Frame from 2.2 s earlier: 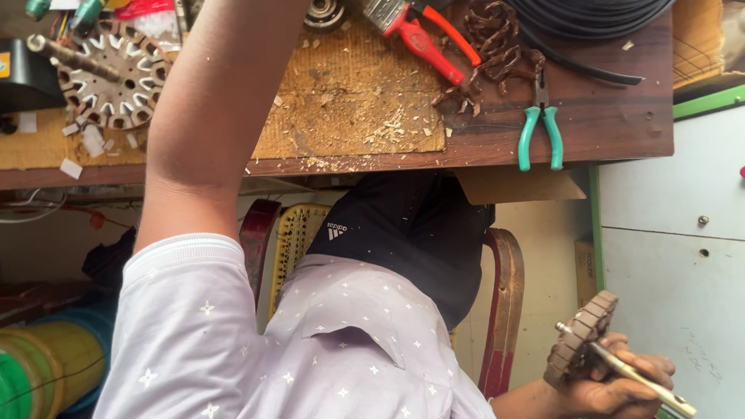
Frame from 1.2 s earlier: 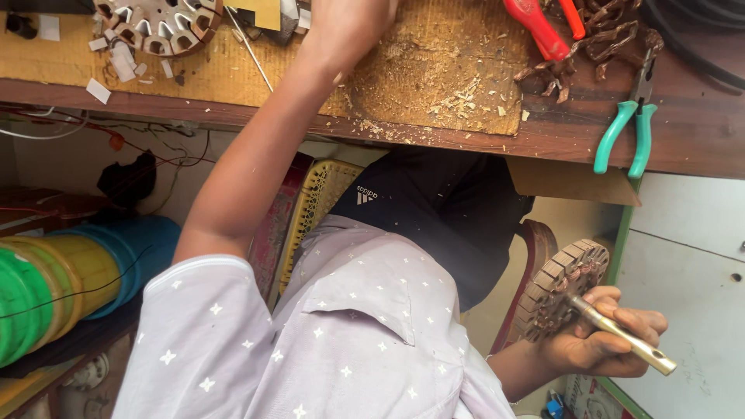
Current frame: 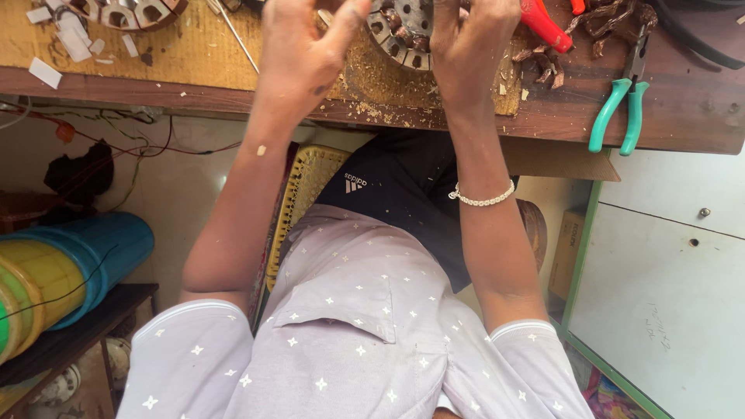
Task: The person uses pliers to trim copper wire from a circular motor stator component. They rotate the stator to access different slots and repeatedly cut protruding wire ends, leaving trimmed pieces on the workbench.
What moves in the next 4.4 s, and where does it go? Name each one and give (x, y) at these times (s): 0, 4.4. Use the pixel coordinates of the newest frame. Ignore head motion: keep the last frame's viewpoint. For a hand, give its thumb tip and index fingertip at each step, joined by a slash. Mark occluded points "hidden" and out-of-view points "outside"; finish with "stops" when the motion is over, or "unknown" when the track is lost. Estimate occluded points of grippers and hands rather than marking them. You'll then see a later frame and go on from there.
motor stator with copper windings and shaft: (410, 28) (432, 58)
orange-handled cutting pliers: (577, 6) (568, 143)
left hand: outside/(353, 3) (448, 134)/(448, 107)
right hand: outside/(456, 1) (572, 172)/(587, 133)

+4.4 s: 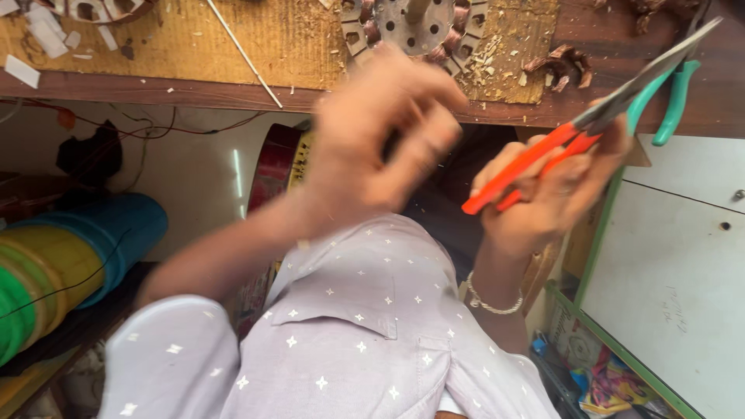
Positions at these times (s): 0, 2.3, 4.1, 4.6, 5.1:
motor stator with copper windings and shaft: (414, 26) (414, 26) hidden hidden (444, 59)
orange-handled cutting pliers: (576, 130) (419, 113) (430, 133) (440, 125) (525, 160)
left hand: (438, 126)/(438, 94) (399, 74)/(360, 65) unknown
right hand: (580, 161)/(598, 114) (458, 148)/(452, 107) (406, 169)/(404, 183) (431, 150)/(426, 150) (521, 193)/(505, 151)

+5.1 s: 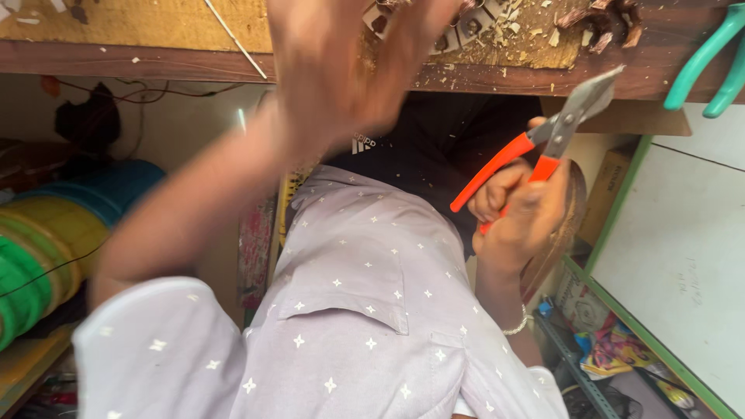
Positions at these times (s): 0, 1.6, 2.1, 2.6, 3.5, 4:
motor stator with copper windings and shaft: (456, 21) hidden hidden outside outside outside
orange-handled cutting pliers: (545, 145) (449, 78) (440, 60) (446, 56) (415, 89) (408, 74)
right hand: (537, 186)/(522, 133) (496, 109)/(480, 77) (461, 92)/(463, 63) (469, 119)/(463, 65) (411, 127)/(380, 122) (400, 104)/(367, 122)

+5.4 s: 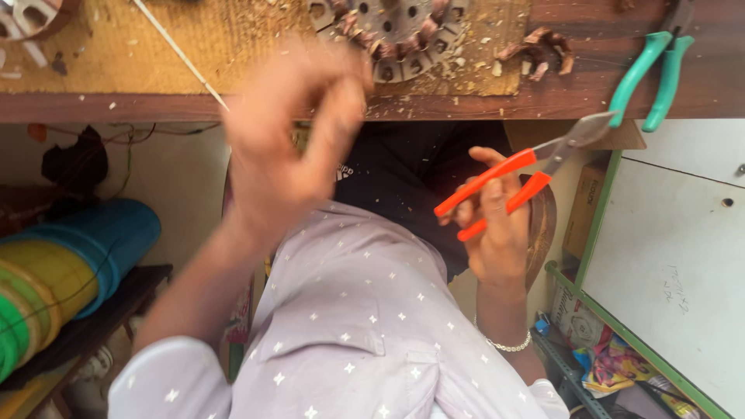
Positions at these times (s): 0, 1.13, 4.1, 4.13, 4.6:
orange-handled cutting pliers: (538, 165) (555, 205) (413, 91) (413, 90) (402, 120)
left hand: (342, 102)/(345, 93) (593, 139)/(626, 94) (350, 113)/(311, 109) (350, 113)/(311, 109) (359, 199)/(352, 191)
right hand: (500, 186)/(477, 159) (563, 235)/(518, 216) (444, 140)/(439, 90) (445, 145)/(441, 93) (408, 149)/(372, 144)

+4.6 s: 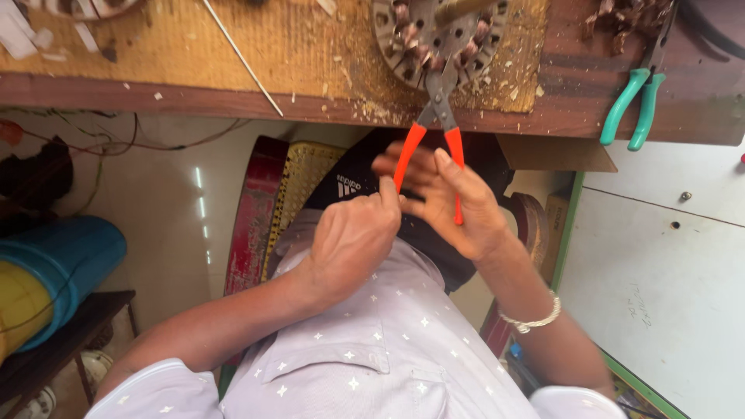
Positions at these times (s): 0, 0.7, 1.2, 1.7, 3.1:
motor stator with copper windings and shaft: (440, 33) (473, 35) (447, 14) (454, 40) (454, 40)
orange-handled cutting pliers: (435, 128) (434, 132) (571, 161) hidden (609, 193)
left hand: (389, 202)/(381, 195) (506, 15)/outside (521, 9)/outside (639, 297)/(698, 306) (560, 231)/(567, 203)
right hand: (443, 154)/(405, 149) (405, 165)/(408, 176) (533, 194)/(516, 191) (622, 285)/(616, 286) (613, 249)/(611, 201)

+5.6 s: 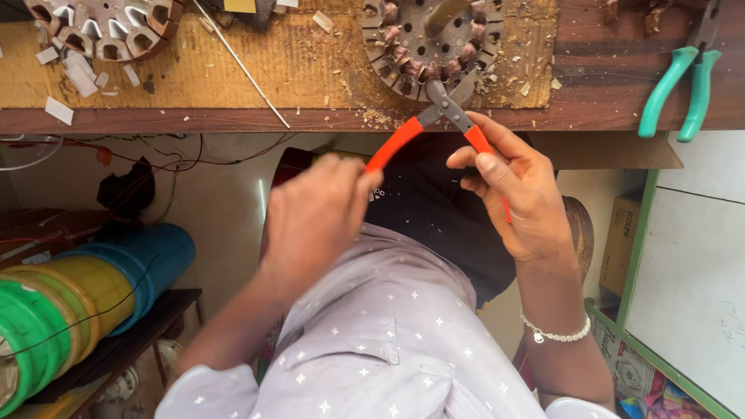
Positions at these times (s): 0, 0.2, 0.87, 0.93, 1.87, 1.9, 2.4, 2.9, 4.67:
motor stator with copper windings and shaft: (433, 40) (433, 40) (450, 45) (462, 46) (438, 41) stops
orange-handled cutting pliers: (445, 120) (447, 131) (439, 151) (440, 143) (489, 190) (487, 193) (500, 195) (536, 235) (439, 116)
left hand: (384, 179)/(365, 174) (417, 227)/(401, 225) (472, 100)/outside (488, 82)/outside unknown
right hand: (483, 158)/(470, 122) (472, 161)/(475, 124) (425, 178)/(411, 184) (419, 173)/(415, 180) (484, 205)/(446, 185) (493, 212)/(455, 179) (516, 211)/(503, 180) (532, 273)/(540, 225) (494, 143)/(464, 109)

